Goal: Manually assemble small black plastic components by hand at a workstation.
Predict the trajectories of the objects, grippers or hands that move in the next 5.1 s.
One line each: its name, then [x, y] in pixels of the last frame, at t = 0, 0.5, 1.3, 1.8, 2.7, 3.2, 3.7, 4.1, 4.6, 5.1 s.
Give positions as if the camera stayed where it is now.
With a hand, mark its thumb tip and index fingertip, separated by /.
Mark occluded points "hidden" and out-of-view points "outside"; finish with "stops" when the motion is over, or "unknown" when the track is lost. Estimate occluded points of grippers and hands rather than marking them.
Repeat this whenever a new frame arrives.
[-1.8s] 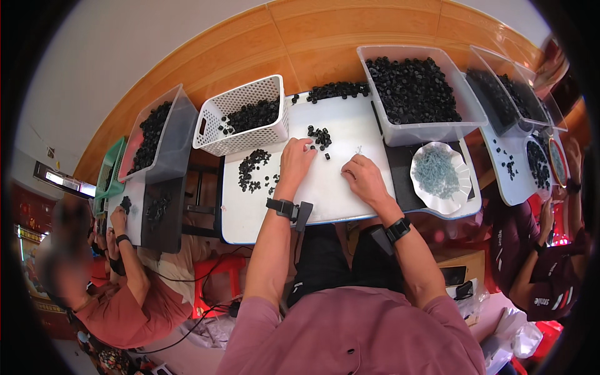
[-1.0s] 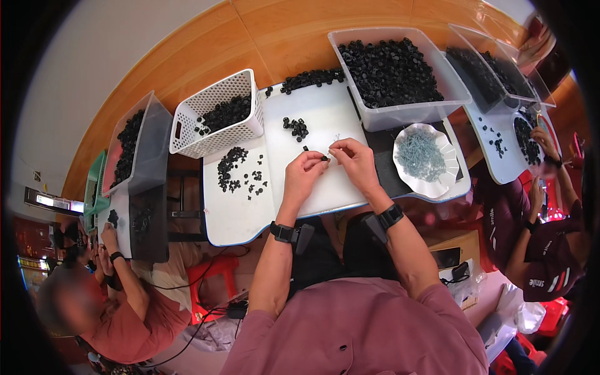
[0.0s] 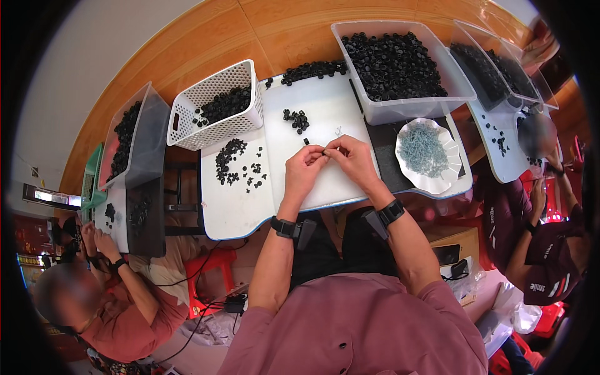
small black plastic insert: [324, 152] [324, 152] [323, 152] [332, 140] [329, 147] hidden hidden hidden hidden hidden
round black plastic cap: [307, 142] [307, 142] [307, 142] [306, 141] [321, 148] stops
left hand: [326, 157]/[323, 150] [327, 157]/[323, 150] [323, 156]/[320, 149] [304, 147]/[298, 135] [325, 153]/[320, 143] [327, 153]/[321, 145] [327, 153]/[321, 142] [327, 154]/[322, 144] [326, 155]/[322, 146] [322, 153]/[320, 144]

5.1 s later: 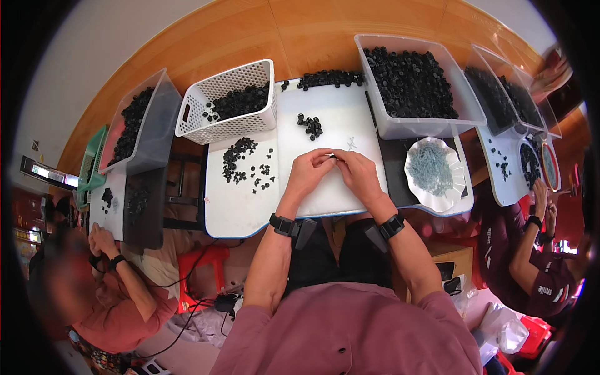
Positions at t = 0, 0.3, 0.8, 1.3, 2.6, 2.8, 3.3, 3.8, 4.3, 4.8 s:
small cluster of black plastic caps: [311, 126] [311, 126] [311, 126] [311, 126] [319, 148] [317, 149] [318, 148] [320, 148] [317, 148] [313, 150]
thin pale blue pin: hidden hidden hidden hidden hidden hidden hidden [354, 148] [349, 150] [333, 164]
left hand: [332, 161]/[331, 151] [333, 159]/[332, 154] [334, 159]/[334, 153] [273, 103]/[268, 94] [327, 167]/[327, 147] [322, 164]/[321, 143] [319, 159]/[315, 139] [335, 169]/[333, 157] [331, 169]/[329, 161] [325, 172]/[326, 162]
right hand: [339, 161]/[336, 152] [340, 162]/[337, 152] [344, 159]/[341, 147] [351, 151]/[349, 143] [356, 148]/[355, 142] [351, 151]/[351, 145] [340, 162]/[340, 155] [359, 151]/[361, 146] [350, 152]/[355, 149] [337, 164]/[339, 160]

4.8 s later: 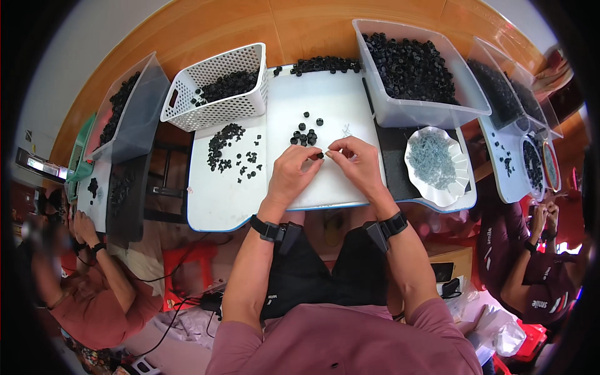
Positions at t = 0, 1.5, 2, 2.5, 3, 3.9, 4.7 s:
small black plastic insert: [320, 156] [320, 153] [322, 154] [334, 147] [326, 150] hidden hidden

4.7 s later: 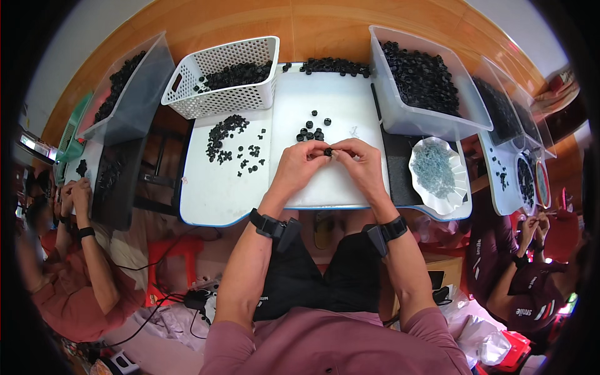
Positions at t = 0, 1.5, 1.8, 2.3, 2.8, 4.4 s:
left hand: [328, 159]/[328, 148] [324, 155]/[320, 146] [324, 151]/[321, 146] [325, 155]/[323, 149] [327, 163]/[327, 153] [303, 149]/[297, 139]
right hand: [336, 152]/[334, 147] [333, 157]/[328, 151] [334, 157]/[332, 142] [360, 141]/[361, 136] [350, 145]/[349, 137] [350, 138]/[351, 133]

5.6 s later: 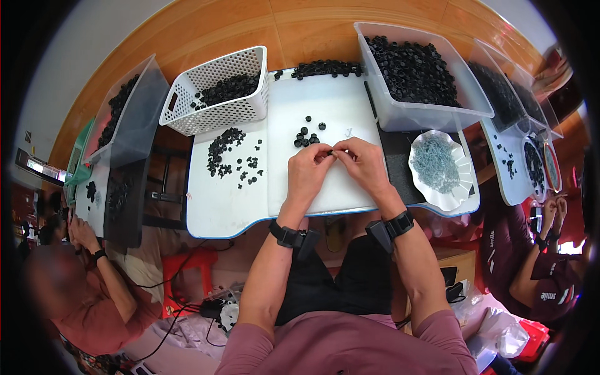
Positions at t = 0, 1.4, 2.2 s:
small black plastic insert: [331, 152] [344, 141] [337, 143]
round black plastic cap: hidden [304, 140] [324, 151]
left hand: [333, 156]/[329, 148] [308, 146]/[303, 135] [326, 157]/[320, 146]

